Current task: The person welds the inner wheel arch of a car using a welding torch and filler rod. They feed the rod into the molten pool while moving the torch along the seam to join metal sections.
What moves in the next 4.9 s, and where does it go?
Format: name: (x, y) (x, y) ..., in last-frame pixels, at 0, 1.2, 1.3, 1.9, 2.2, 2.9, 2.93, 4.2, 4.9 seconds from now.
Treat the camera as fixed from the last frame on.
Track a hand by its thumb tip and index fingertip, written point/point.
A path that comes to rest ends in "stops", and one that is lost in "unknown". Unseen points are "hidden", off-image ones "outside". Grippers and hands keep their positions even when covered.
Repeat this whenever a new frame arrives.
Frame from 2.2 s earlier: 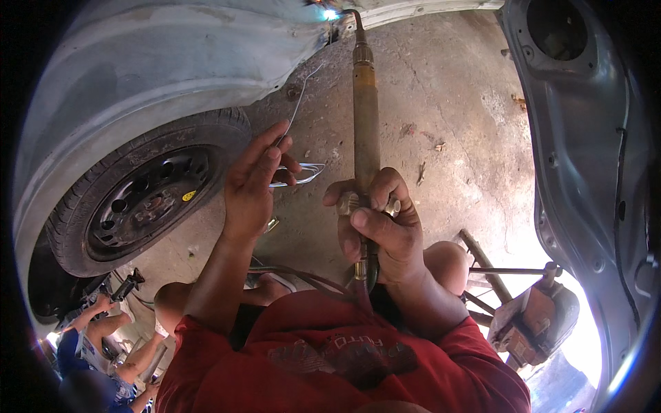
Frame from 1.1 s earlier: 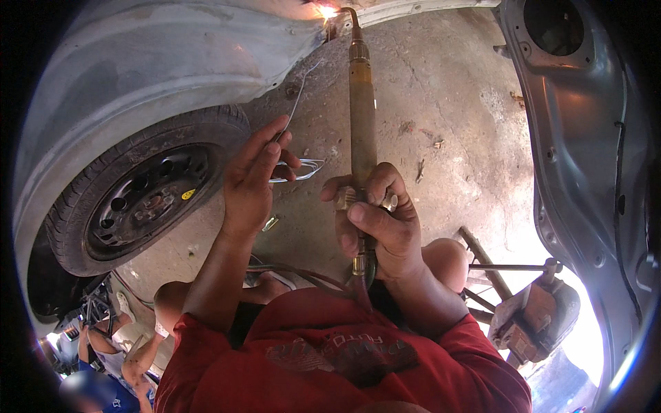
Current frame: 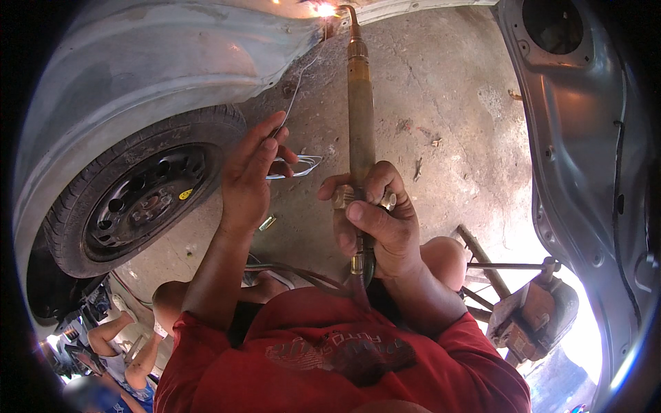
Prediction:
brass gas welding torch: (362, 139) (374, 152) (370, 152) (363, 146) stops
bent wire filler rod: (287, 114) (290, 127) stops
left hand: (271, 141)/(280, 118) (275, 153)/(283, 131) (274, 151)/(283, 129) (272, 146)/(281, 125) stops

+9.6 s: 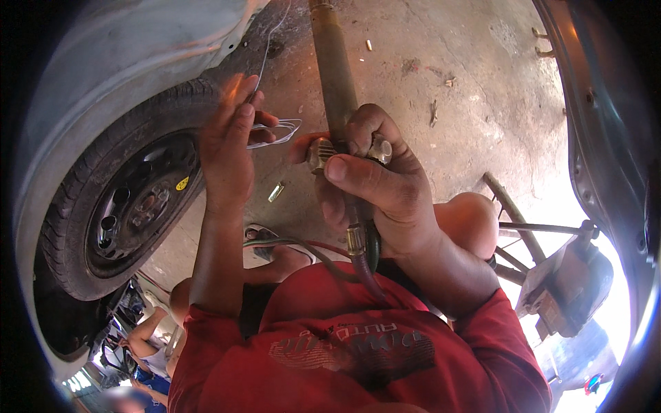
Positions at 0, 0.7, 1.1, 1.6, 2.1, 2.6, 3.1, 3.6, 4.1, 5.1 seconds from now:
brass gas welding torch: (340, 96) (341, 95) (354, 92) (346, 93) stops
left hand: (245, 105)/(254, 80) (248, 105)/(259, 78) (264, 108)/(268, 83) (257, 106)/(263, 81) (254, 109)/(261, 83) (253, 102)/(258, 78) stops
right hand: (335, 161)/(363, 145) (335, 159)/(358, 146) (345, 154)/(367, 144) (339, 161)/(362, 144) (336, 156)/(356, 146) (342, 147)/(361, 140) stops

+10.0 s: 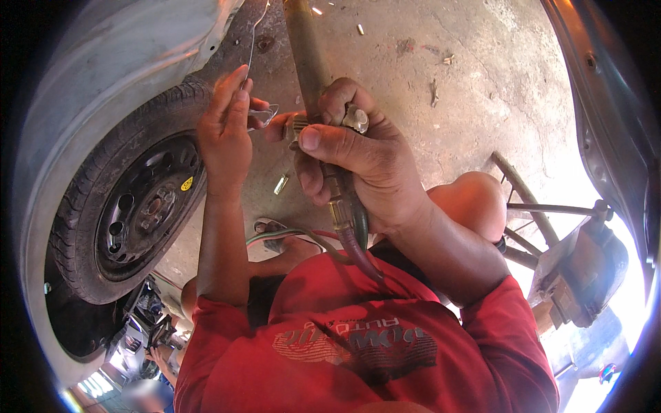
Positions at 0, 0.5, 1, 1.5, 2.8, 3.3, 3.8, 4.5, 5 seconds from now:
brass gas welding torch: (311, 76) (313, 76) (323, 78) (317, 73) (296, 84) stops
bent wire filler rod: (249, 65) (247, 65) (249, 67) (236, 64) (233, 58) stops
left hand: (242, 92)/(249, 70) (242, 91)/(247, 69) (242, 92)/(247, 70) (230, 99)/(233, 69) (231, 93)/(236, 63) stops
right hand: (311, 129)/(331, 120) (310, 132)/(333, 120) (313, 129)/(337, 119) (306, 166)/(334, 146) (312, 179)/(335, 155) stops

